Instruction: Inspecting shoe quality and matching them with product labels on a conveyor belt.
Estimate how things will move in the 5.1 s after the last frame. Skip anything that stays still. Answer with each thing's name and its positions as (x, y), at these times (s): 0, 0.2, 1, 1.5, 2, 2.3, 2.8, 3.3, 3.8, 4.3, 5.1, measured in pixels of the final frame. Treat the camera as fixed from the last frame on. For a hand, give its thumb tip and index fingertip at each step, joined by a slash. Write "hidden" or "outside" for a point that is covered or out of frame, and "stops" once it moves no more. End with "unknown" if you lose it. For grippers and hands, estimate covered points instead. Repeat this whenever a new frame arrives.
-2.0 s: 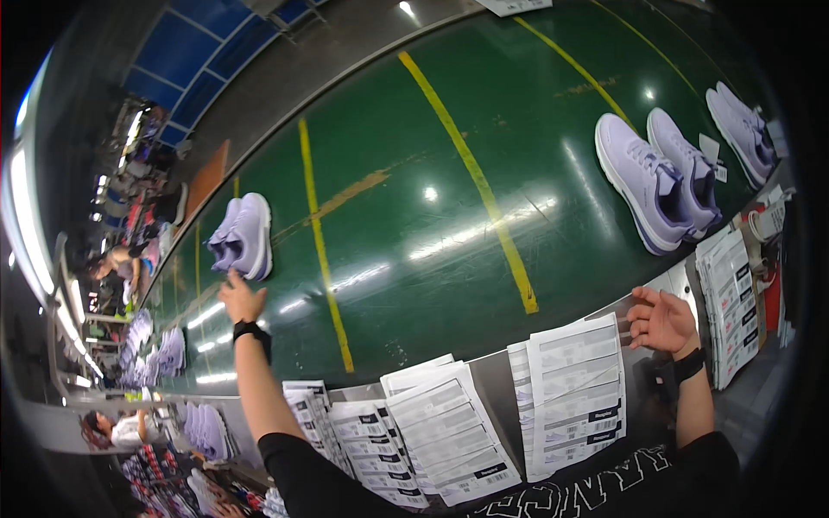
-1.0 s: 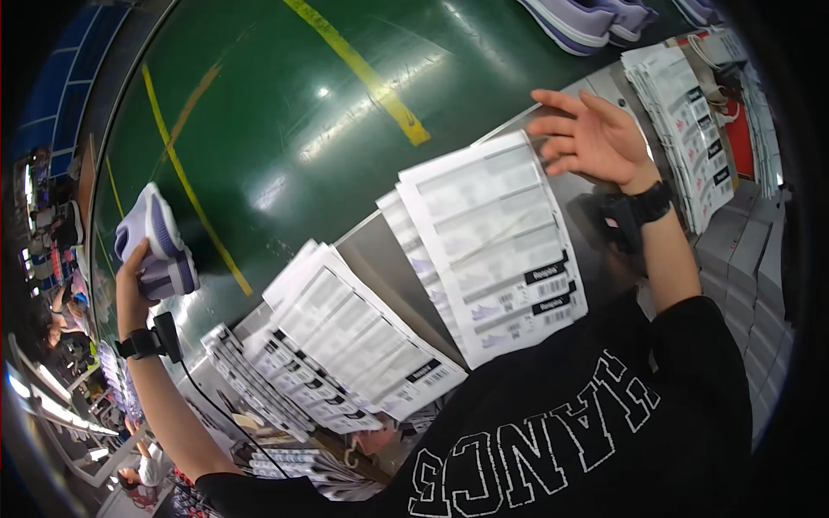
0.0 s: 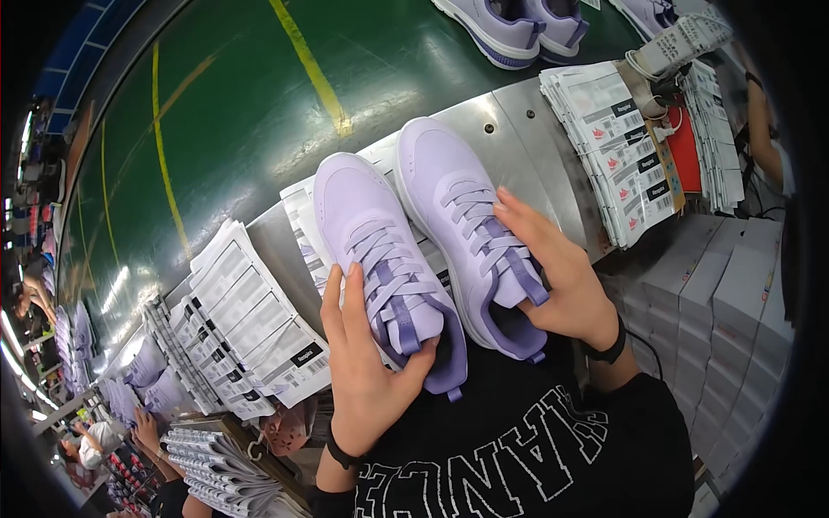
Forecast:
lavender sneaker (left foot): (385, 265) (386, 261) (376, 293) (372, 295) (352, 262) (355, 297) (398, 292) (318, 274) (291, 90) (323, 75) (323, 75)
lavender sneaker (right foot): (469, 233) (469, 230) (476, 263) (469, 268) (465, 234) (459, 265) (577, 160) (483, 211) (368, 33) (398, 34) (398, 34)
product label sheet: (263, 317) (263, 317) (263, 317) (263, 317) (263, 317) (263, 317) (263, 317) (263, 317) (263, 317) (267, 315) (189, 326)
left hand: (418, 341)/(361, 270) (407, 324)/(357, 250) (369, 326)/(347, 242) (369, 331)/(347, 250) (376, 334)/(317, 272) (374, 337)/(316, 273) (342, 362)/(317, 272) (383, 310)/(368, 244) (262, 140)/(246, 106) (265, 363)/(246, 349) (250, 401)/(239, 376)
right hand: (513, 287)/(499, 212) (518, 273)/(496, 212) (508, 256)/(462, 196) (502, 269)/(475, 208) (513, 251)/(510, 194) (546, 249)/(523, 194) (653, 363)/(642, 336) (539, 230)/(519, 189) (393, 49)/(388, 29) (410, 205)/(392, 172) (340, 441)/(332, 425)

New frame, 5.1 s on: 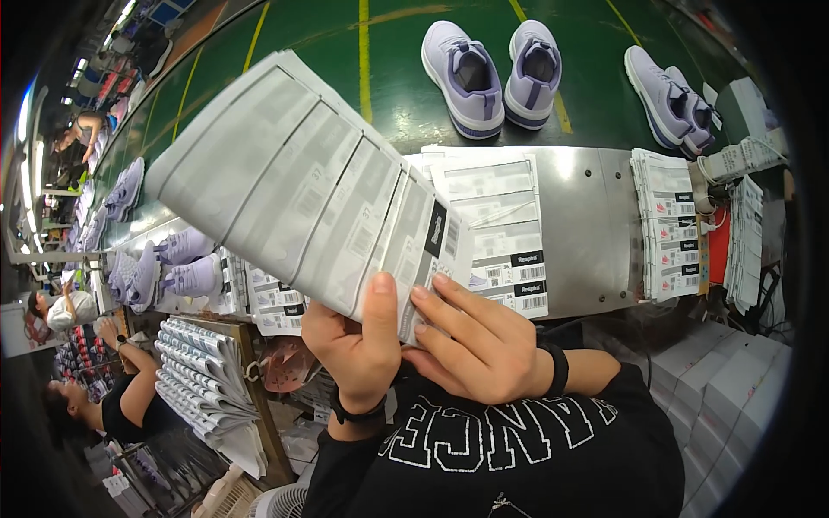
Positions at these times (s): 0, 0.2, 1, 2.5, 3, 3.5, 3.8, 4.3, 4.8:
product label sheet: (317, 201) (338, 176) (340, 205) (323, 230) (327, 241) stops
small lavender sneaker (left foot): (190, 277) (190, 277) (190, 277) (190, 277) (190, 277) (190, 277) (199, 276) (172, 252) (440, 250)
small lavender sneaker (right foot): (184, 246) (184, 246) (184, 246) (184, 246) (184, 246) (184, 246) (188, 244) (158, 215) (503, 252)
left hand: (375, 274)/(369, 252) (400, 275)/(395, 233) (350, 269)/(352, 259) (267, 245)/(270, 238) (221, 292)/(207, 276) (171, 267)/(148, 273) (170, 237)/(165, 253) (146, 241)/(131, 218) (427, 312)/(460, 278)
right hand: (420, 352)/(434, 325) (454, 337)/(461, 321) (603, 59)/(597, 64) (718, 379)/(732, 383) (631, 281)/(640, 278) (674, 323)/(671, 319) (710, 335)/(709, 326) (703, 274)/(706, 247) (509, 291)/(519, 233)

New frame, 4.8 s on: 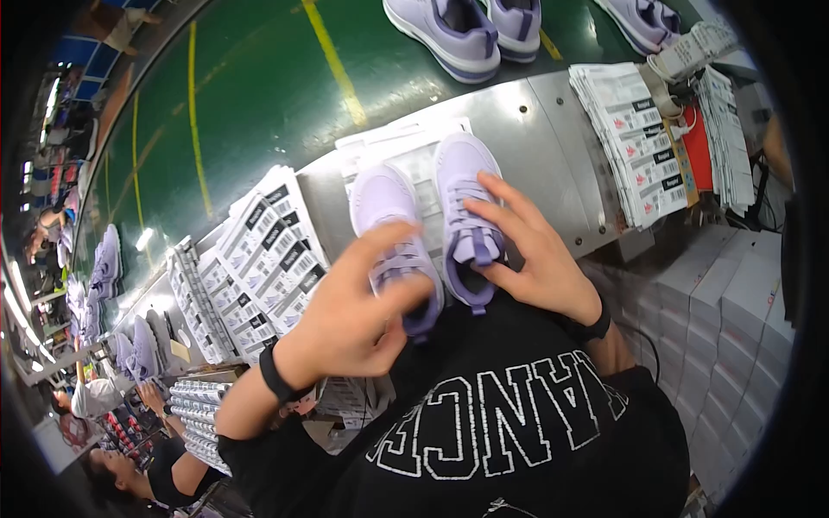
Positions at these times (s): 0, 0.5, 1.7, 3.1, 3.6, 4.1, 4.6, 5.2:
small lavender sneaker (left foot): (392, 240) (396, 259) (407, 218) (503, 265) (399, 255) (442, 191) (434, 178) (434, 178)
small lavender sneaker (right foot): (469, 218) (476, 231) (470, 203) (618, 171) (531, 218) (535, 163) (495, 149) (495, 149)
product label sheet: hidden hidden hidden hidden hidden (249, 299) (249, 299) (225, 314)
left hand: (397, 312)/(419, 268) (386, 280)/(388, 203) (403, 276)/(385, 215) (444, 306)/(455, 230) (480, 305)/(489, 249) (419, 246)/(392, 192) (307, 364)/(268, 324) (240, 379)/(238, 367)
right hand: (484, 263)/(476, 196) (502, 227)/(466, 183) (505, 242)/(503, 179) (636, 220)/(640, 183) (599, 222)/(589, 192) (577, 195)/(566, 155) (377, 364)/(344, 356) (280, 322)/(271, 299)

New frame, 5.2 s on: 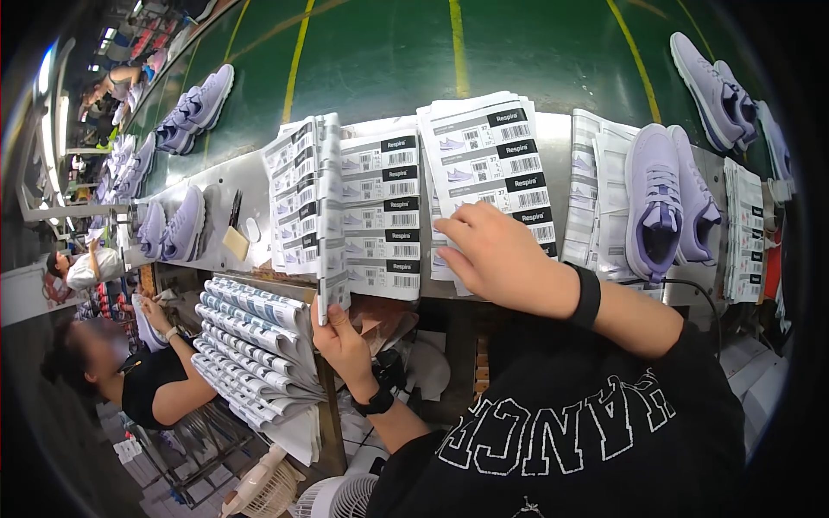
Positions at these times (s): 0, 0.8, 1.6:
product label sheet: (333, 220) (492, 225) (553, 253)
left hand: (336, 303)/(333, 287) (414, 325)/(368, 242) (526, 297)/(505, 283)
right hand: (448, 252)/(447, 222) (568, 299)/(542, 273) (692, 221)/(712, 200)

